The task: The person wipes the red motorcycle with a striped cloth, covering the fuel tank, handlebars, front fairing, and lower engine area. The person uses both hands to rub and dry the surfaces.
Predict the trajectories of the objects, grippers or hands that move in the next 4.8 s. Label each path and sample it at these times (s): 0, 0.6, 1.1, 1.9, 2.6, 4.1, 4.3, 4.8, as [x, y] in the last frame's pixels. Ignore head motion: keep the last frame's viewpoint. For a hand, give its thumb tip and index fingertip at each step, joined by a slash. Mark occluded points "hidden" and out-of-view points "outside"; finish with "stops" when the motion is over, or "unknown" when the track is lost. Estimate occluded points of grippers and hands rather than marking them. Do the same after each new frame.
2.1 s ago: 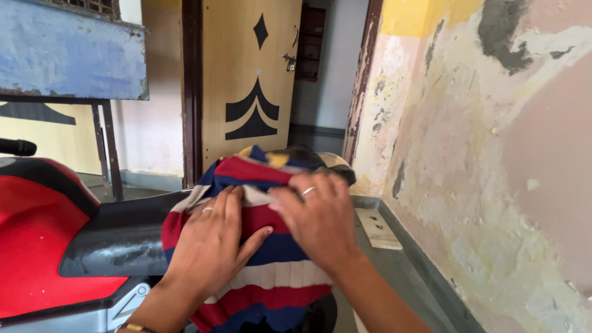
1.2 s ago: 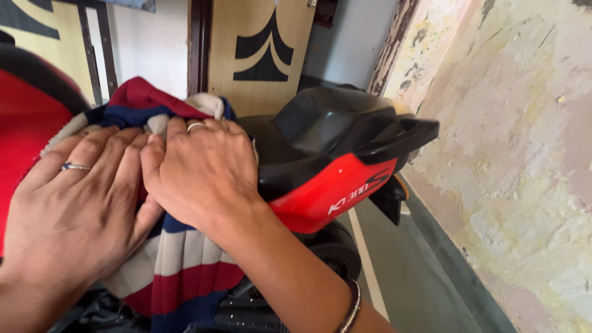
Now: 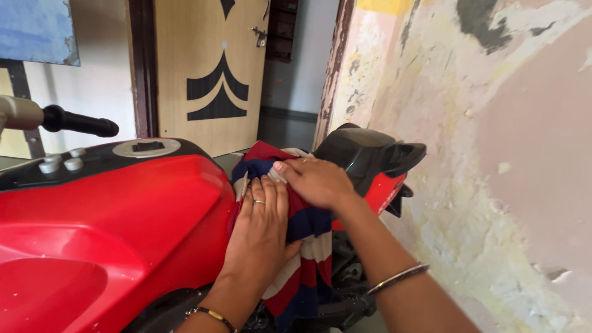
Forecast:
striped red, navy and beige cloth: [291, 227] [253, 268] [89, 245] [94, 213] [163, 205] [77, 190] [129, 206] [133, 208]
left hand: [298, 242]/[275, 177] [202, 258]/[191, 142] [68, 177]/[78, 102] [35, 162]/[17, 117] [118, 173]/[105, 119] [28, 88]/[58, 68] [14, 85]/[62, 70] [26, 92]/[60, 71]
right hand: [278, 164]/[283, 166] [239, 195]/[247, 181] [20, 274]/[83, 232] [57, 117]/[63, 130] [115, 120]/[126, 135] [36, 184]/[80, 175] [81, 123]/[129, 126] [85, 127]/[112, 134]

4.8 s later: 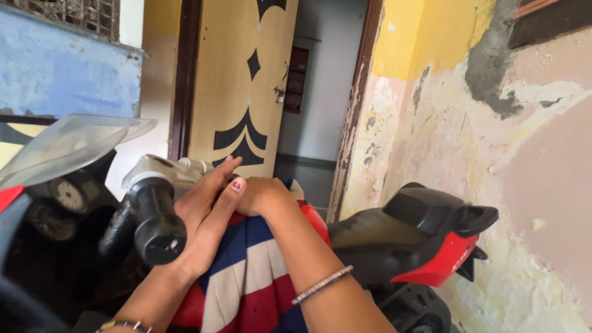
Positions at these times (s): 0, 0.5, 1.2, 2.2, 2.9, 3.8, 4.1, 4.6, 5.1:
striped red, navy and beige cloth: [250, 264] [249, 296] [235, 249] [275, 263] [308, 314] [331, 324] [320, 330] outside outside
left hand: [236, 180]/[236, 158] [236, 190]/[239, 174] [252, 183]/[241, 195] [310, 199]/[287, 189] [334, 265]/[329, 220] outside/[371, 314] outside outside outside
right hand: [220, 194]/[229, 196] [231, 254]/[231, 219] [274, 178]/[260, 181] [341, 229]/[326, 218] [339, 274]/[350, 240] outside/[376, 318] outside/[373, 320] outside outside

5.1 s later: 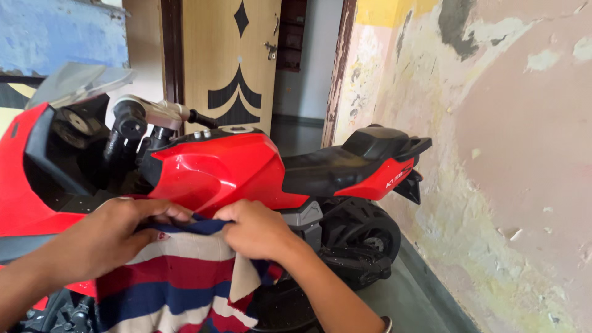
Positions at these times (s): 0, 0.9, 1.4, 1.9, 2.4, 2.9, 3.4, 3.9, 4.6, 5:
striped red, navy and beige cloth: [176, 273] [114, 243] [89, 229] [78, 220] [137, 232] [93, 239] [119, 238] [121, 237] [134, 239] [131, 236]
left hand: [171, 234]/[200, 211] [91, 172]/[63, 117] [48, 143]/outside [23, 133]/outside [60, 166]/outside [43, 154]/outside [46, 159]/outside [46, 161]/outside [82, 192]/[1, 116] [85, 185]/[5, 114]
right hand: [226, 233]/[217, 232] [74, 221]/[117, 174] [51, 190]/[72, 156] [49, 156]/[81, 134] [116, 234]/[102, 176] [62, 168]/[99, 180] [78, 191]/[115, 185] [81, 197]/[105, 189] [102, 202]/[104, 178] [98, 200]/[99, 189]

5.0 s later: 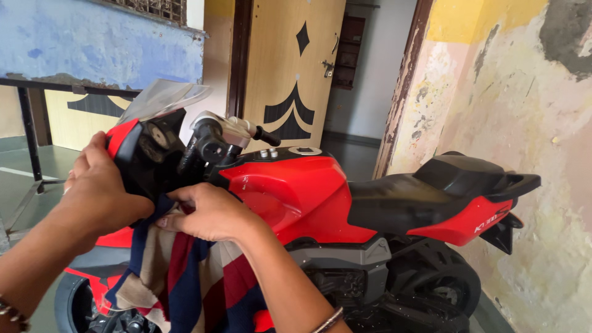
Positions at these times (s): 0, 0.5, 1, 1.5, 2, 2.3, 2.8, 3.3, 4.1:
striped red, navy and beige cloth: [185, 268] [185, 269] [184, 270] [187, 268] [187, 270] [186, 269] [187, 268] [196, 271] [196, 273]
left hand: [148, 206]/[90, 132] [147, 210]/[92, 135] [146, 210]/[91, 136] [147, 215]/[90, 133] [147, 212]/[93, 136] [147, 208]/[93, 134] [146, 212]/[92, 135] [121, 200]/[95, 141] [136, 222]/[155, 209]
right hand: [159, 227]/[161, 212] [161, 228]/[163, 212] [161, 229]/[165, 210] [162, 228]/[169, 202] [161, 228]/[172, 199] [160, 228]/[168, 200] [161, 228]/[170, 200] [175, 224]/[159, 199] [187, 217]/[166, 197]

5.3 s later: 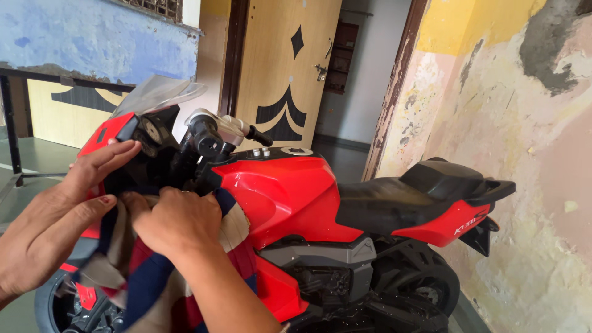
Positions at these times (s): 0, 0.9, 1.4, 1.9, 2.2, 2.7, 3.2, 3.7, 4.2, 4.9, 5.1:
striped red, navy and beige cloth: [165, 261] [153, 264] [260, 248] [226, 244] [226, 242] [224, 243] [225, 242] [223, 241] [217, 244] [203, 240] [201, 245]
left hand: [98, 202]/[122, 145] [103, 189]/[113, 143] [147, 205]/[160, 177] [160, 208]/[168, 207] [156, 212]/[179, 198] [153, 210]/[175, 199] [152, 211]/[168, 205] [151, 209]/[163, 201] [126, 208]/[159, 168] [138, 212]/[159, 171] [133, 212]/[149, 168]
right hand: [130, 199]/[165, 211] [153, 207]/[153, 188] [257, 234]/[230, 199] [194, 224]/[195, 209] [197, 226]/[197, 210] [195, 225]/[196, 211] [194, 225]/[196, 209] [197, 225]/[195, 210] [200, 237]/[175, 216] [194, 220]/[186, 199] [210, 231]/[200, 214]

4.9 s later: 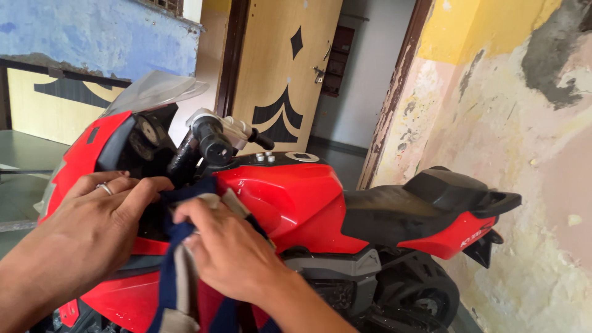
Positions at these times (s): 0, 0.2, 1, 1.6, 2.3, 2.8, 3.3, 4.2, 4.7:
striped red, navy and beige cloth: [204, 259] [201, 265] [182, 279] [176, 289] [173, 282] stops
left hand: [131, 225]/[156, 180] [126, 226]/[146, 179] [126, 232]/[156, 182] [132, 227]/[159, 181] [117, 229]/[156, 195] [141, 224]/[152, 213] [126, 217]/[153, 210] [132, 217]/[139, 215] [131, 215]/[153, 209]
right hand: [194, 236]/[186, 213] [212, 249]/[202, 230] [185, 250]/[168, 234] [182, 252]/[162, 234] [201, 232]/[192, 214] [193, 226]/[193, 217] [189, 228]/[190, 217] [189, 227]/[187, 210] [189, 226]/[190, 215]

